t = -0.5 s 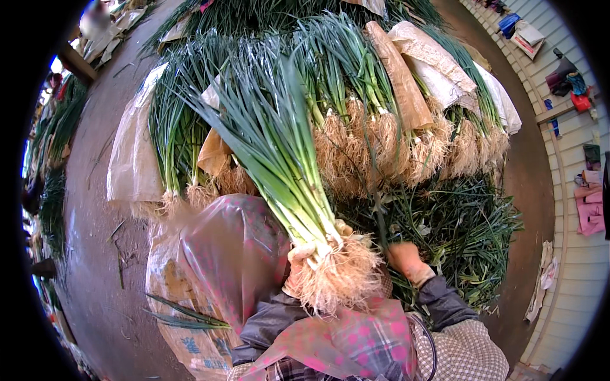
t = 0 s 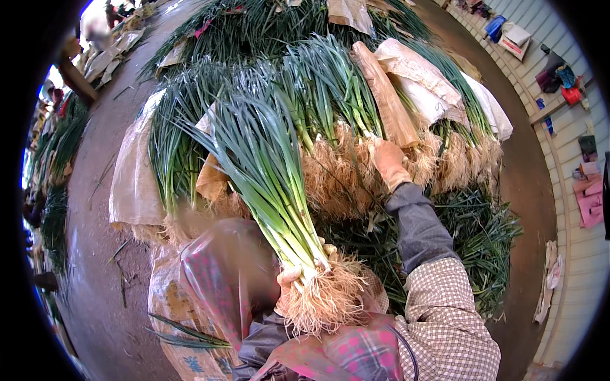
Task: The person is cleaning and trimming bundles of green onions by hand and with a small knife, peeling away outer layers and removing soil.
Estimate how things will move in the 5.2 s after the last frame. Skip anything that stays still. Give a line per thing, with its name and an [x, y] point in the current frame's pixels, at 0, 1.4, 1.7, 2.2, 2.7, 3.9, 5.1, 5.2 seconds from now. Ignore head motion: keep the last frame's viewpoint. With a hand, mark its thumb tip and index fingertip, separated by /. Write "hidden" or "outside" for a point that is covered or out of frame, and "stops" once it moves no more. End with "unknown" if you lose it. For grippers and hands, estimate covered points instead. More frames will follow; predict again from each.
bunch of green onions: [279, 208] [283, 216] [287, 216] [285, 219] [287, 220] [277, 218] [290, 206] [291, 205]
pair of green onion stalks: [362, 119] [333, 174] [328, 179] [328, 175] [328, 180] [324, 180] [325, 163] [327, 162]
onion leaf with pale sheath: hidden hidden [364, 200] [390, 232] hidden hidden hidden hidden
left hand: [295, 269]/[316, 238] [308, 266]/[322, 251] [308, 266]/[323, 250] [308, 268]/[321, 252] [306, 267]/[321, 249] [304, 269]/[320, 254] [327, 259]/[338, 255] [326, 259]/[338, 256]
right hand: [365, 145]/[375, 150] [442, 235]/[439, 244] [369, 232]/[371, 236] [383, 233]/[381, 239] [345, 235]/[343, 235] [354, 250]/[358, 248] [331, 200]/[333, 193] [332, 199]/[335, 191]

